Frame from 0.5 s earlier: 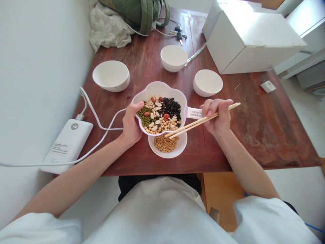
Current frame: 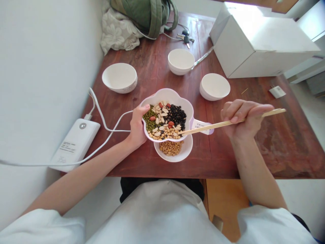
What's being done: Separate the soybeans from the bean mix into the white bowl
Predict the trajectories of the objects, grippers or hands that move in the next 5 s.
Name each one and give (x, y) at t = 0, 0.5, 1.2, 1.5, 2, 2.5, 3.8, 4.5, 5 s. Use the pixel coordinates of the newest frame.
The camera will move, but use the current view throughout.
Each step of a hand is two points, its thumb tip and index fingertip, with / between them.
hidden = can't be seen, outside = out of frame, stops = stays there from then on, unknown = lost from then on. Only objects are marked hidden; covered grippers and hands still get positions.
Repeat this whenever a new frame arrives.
pair of wooden chopsticks: (227, 123) (231, 126) (248, 124) (238, 115) (238, 120) (235, 119) (232, 123) stops
left hand: (150, 105)/(150, 108) (147, 107)/(147, 113) (149, 106)/(149, 109) (147, 107)/(147, 112) (150, 108)/(152, 109) (149, 107)/(152, 106) (149, 107)/(157, 105) (149, 107)/(155, 106) (148, 108)/(154, 107)
right hand: (266, 105)/(234, 126) (253, 135)/(225, 136) (231, 148)/(221, 142) (235, 129)/(221, 133) (257, 127)/(225, 134) (244, 130)/(221, 132) (225, 142)/(216, 137) (230, 141)/(218, 135) (220, 143)/(217, 138)

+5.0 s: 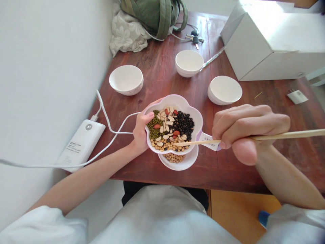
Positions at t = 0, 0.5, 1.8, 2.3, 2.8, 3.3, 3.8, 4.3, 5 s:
pair of wooden chopsticks: (247, 138) (247, 137) (246, 138) (249, 138) (261, 141) (258, 137) (254, 150) (254, 145) (254, 141)
left hand: (152, 112)/(159, 111) (154, 112)/(162, 107) (151, 112)/(159, 111) (151, 111)/(157, 110) (150, 111)/(152, 115) (149, 111)/(151, 113) (151, 112)/(157, 111) stops
right hand: (232, 162)/(227, 152) (249, 160)/(229, 151) (267, 158)/(231, 149) (247, 161)/(228, 150) (266, 170)/(235, 154) (290, 159)/(242, 148) (231, 178)/(228, 159) (245, 172)/(229, 156) (285, 167)/(241, 151)

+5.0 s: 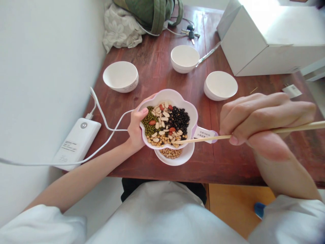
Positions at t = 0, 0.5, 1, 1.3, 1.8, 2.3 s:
pair of wooden chopsticks: (247, 134) (254, 136) (258, 137) (262, 138) (266, 139) (273, 157)
right hand: (275, 157)/(235, 144) (257, 164)/(235, 150) (251, 167)/(232, 150) (261, 168)/(235, 150) (280, 170)/(240, 148) (290, 209)/(242, 163)

